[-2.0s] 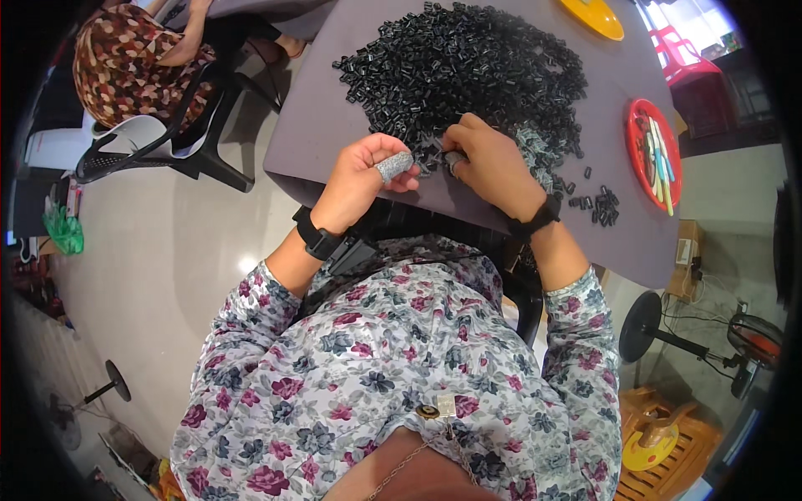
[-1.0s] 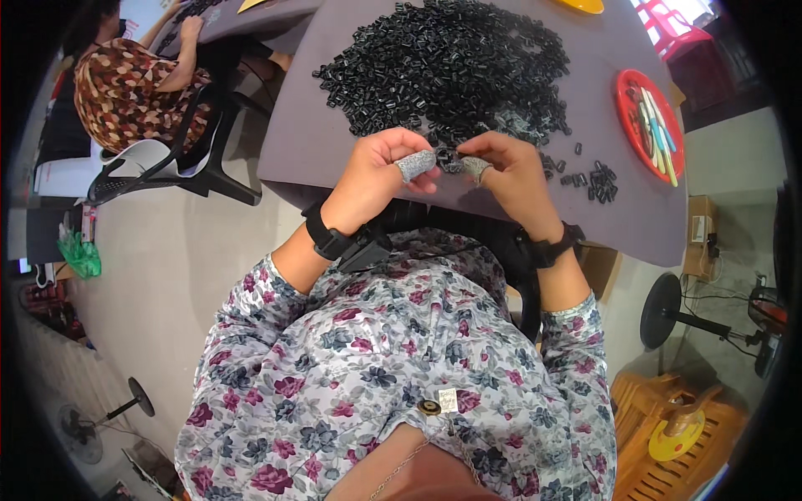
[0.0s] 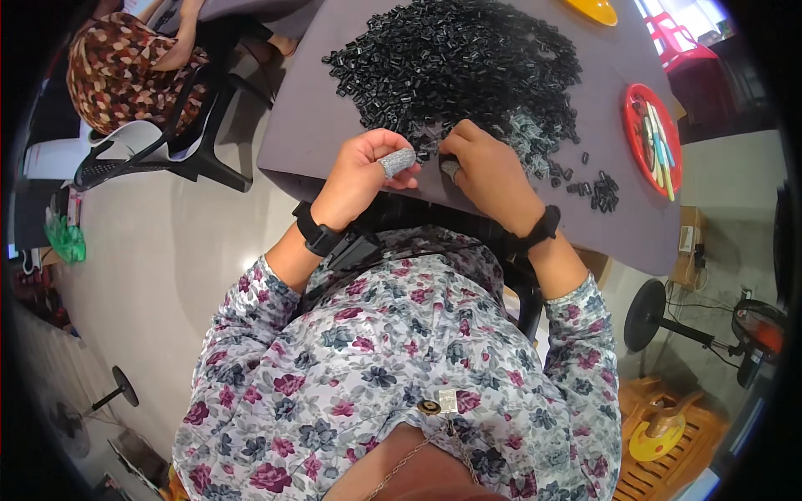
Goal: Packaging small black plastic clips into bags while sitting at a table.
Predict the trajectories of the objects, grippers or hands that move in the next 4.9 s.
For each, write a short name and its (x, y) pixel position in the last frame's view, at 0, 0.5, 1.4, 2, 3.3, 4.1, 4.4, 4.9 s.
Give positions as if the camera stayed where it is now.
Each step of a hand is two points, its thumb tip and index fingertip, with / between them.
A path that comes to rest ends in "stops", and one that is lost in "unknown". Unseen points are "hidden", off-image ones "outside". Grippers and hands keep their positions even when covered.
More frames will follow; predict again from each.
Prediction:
small black plastic clip: (419, 157) (448, 163) (450, 174) hidden hidden hidden hidden hidden
small black plastic clip: hidden hidden hidden hidden hidden (458, 168) (428, 161) (425, 153)
left hand: (406, 152)/(410, 150) (434, 159)/(440, 156) (436, 169)/(444, 169) (433, 183)/(445, 153) (418, 155)/(445, 145) (430, 179)/(454, 163) (418, 168)/(424, 162) (410, 152)/(419, 149)
right hand: (462, 166)/(449, 150) (476, 178)/(465, 160) (461, 189)/(447, 165) (453, 205)/(438, 178) (562, 188)/(567, 174) (468, 181)/(464, 167) (467, 166)/(468, 156) (468, 163)/(464, 156)

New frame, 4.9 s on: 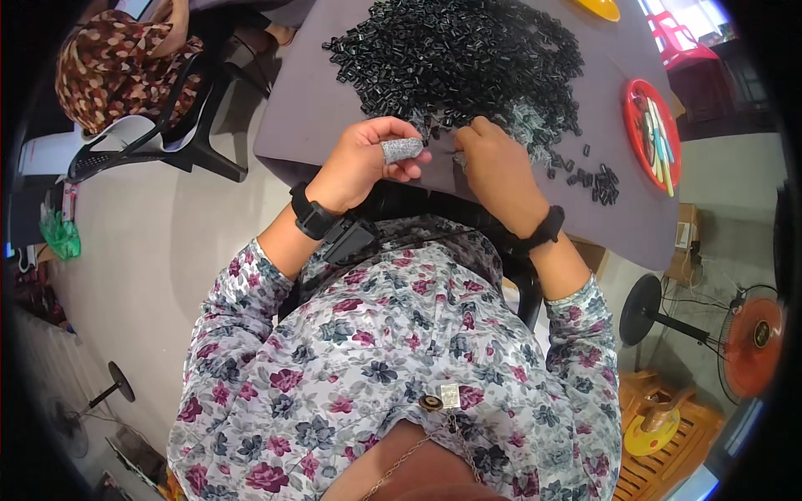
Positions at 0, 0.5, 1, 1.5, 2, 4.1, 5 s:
small black plastic clip: (425, 143) (436, 148) (431, 150) (450, 149) (457, 147) (428, 138) (433, 139)
left hand: (410, 142)/(418, 138) (418, 148)/(427, 143) (418, 147)/(423, 146) (440, 148)/(445, 147) (445, 146)/(450, 143) (420, 139)/(423, 135) (423, 140)/(426, 137)
right hand: (468, 153)/(464, 146) (502, 145)/(497, 128) (487, 161)/(482, 149) (491, 153)/(484, 136) (480, 155)/(476, 142) (470, 157)/(463, 144) (477, 142)/(472, 125)

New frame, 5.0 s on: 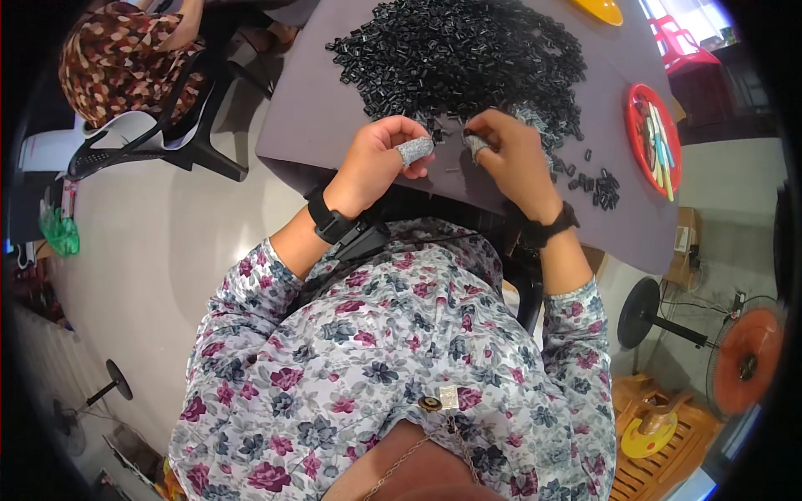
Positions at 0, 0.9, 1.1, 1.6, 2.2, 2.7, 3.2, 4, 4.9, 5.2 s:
small black plastic clip: (434, 142) (441, 151) (443, 153) (448, 161) (447, 163) (445, 160) hidden hidden hidden hidden
left hand: (423, 143)/(427, 140) (429, 152)/(434, 147) (432, 154)/(436, 149) (434, 158)/(439, 156) (434, 163)/(443, 159) (423, 158)/(441, 151) (422, 170)/(440, 140) (428, 178)/(447, 153) (410, 155)/(430, 143) (423, 164)/(451, 149)
right hand: (477, 145)/(472, 128) (467, 163)/(456, 144) (472, 163)/(461, 145) (471, 175)/(459, 154) (463, 179)/(451, 158) (451, 185)/(440, 146) (452, 186)/(438, 159) (447, 197)/(462, 185) (485, 172)/(473, 149) (491, 178)/(476, 156)

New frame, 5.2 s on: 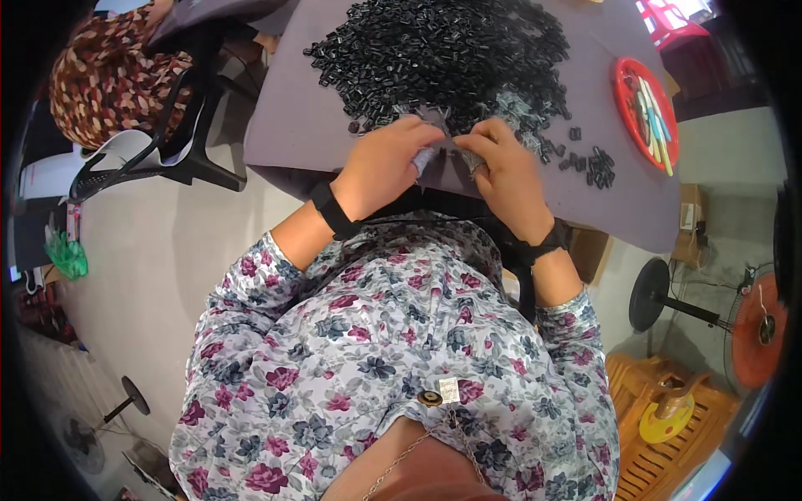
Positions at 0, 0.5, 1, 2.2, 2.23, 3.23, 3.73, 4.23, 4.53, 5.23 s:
left hand: (412, 156)/(438, 139) (411, 159)/(437, 147) (406, 155)/(434, 142) (414, 140)/(426, 135) (415, 139)/(427, 136) (427, 162)/(440, 157) (428, 143)/(436, 147) stops
right hand: (481, 165)/(464, 145) (469, 165)/(459, 150) (462, 167)/(458, 148) (454, 168)/(453, 151) (454, 168)/(453, 151) (455, 175)/(453, 156) (496, 136)/(490, 120) (501, 135)/(489, 116) (498, 128)/(488, 111) (454, 125)/(450, 117)

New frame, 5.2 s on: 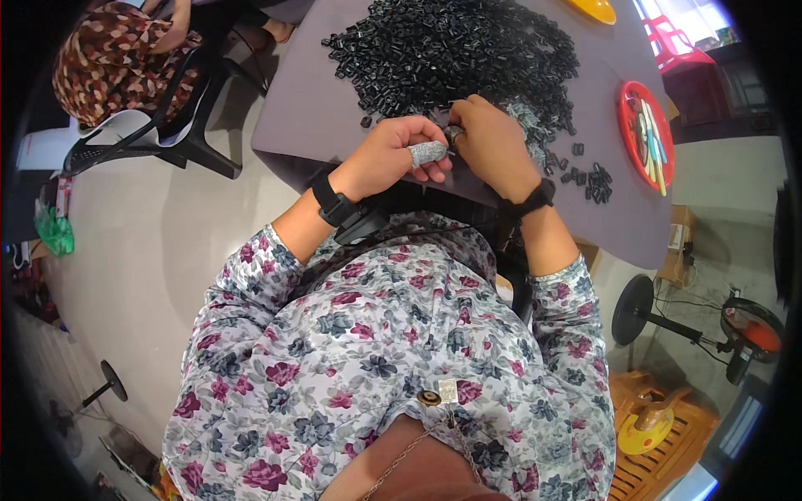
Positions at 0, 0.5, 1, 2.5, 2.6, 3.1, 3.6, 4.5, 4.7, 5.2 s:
left hand: (437, 145)/(445, 148) (430, 135)/(439, 136) (433, 142)/(442, 142) (434, 200)/(461, 165) (435, 206)/(463, 172) (428, 148)/(456, 135) (406, 142)/(425, 135) (400, 140)/(425, 131) (409, 139)/(439, 125) (430, 134)/(447, 129)
right hand: (462, 130)/(459, 122) (475, 154)/(459, 138) (464, 158)/(450, 142) (444, 217)/(445, 194) (443, 224)/(443, 196) (558, 182)/(570, 175) (474, 171)/(466, 157) (503, 180)/(490, 158) (479, 183)/(463, 160) (474, 170)/(468, 153)

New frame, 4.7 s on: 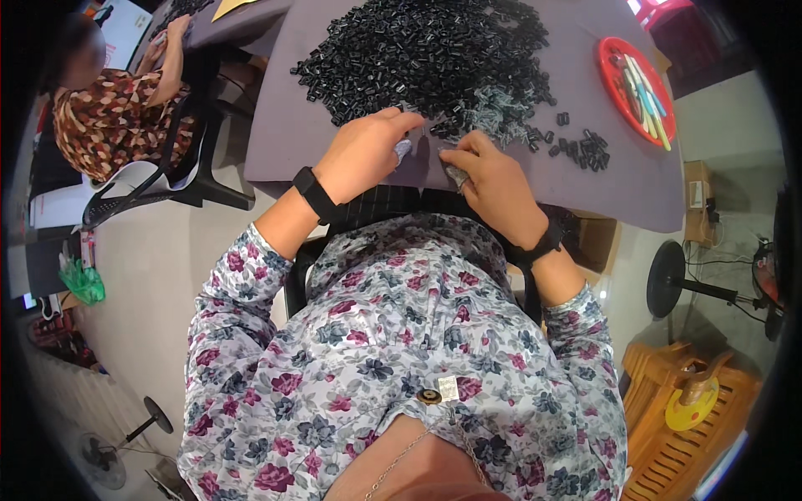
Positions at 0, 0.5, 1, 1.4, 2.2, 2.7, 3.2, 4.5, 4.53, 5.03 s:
left hand: (389, 146)/(417, 126) (410, 137)/(426, 128) (394, 126)/(409, 116) (419, 138)/(439, 126) (420, 149)/(430, 140) (415, 153)/(434, 144) (419, 139)/(429, 138) (426, 142)/(434, 138) (426, 142)/(434, 138) (418, 135)/(427, 128)
right hand: (469, 176)/(447, 156) (462, 164)/(451, 148) (465, 160)/(464, 144) (486, 167)/(477, 149) (459, 156)/(447, 132) (456, 161)/(442, 129) (453, 160)/(439, 127) (451, 165)/(433, 131) (451, 165)/(432, 131) (450, 159)/(439, 126)

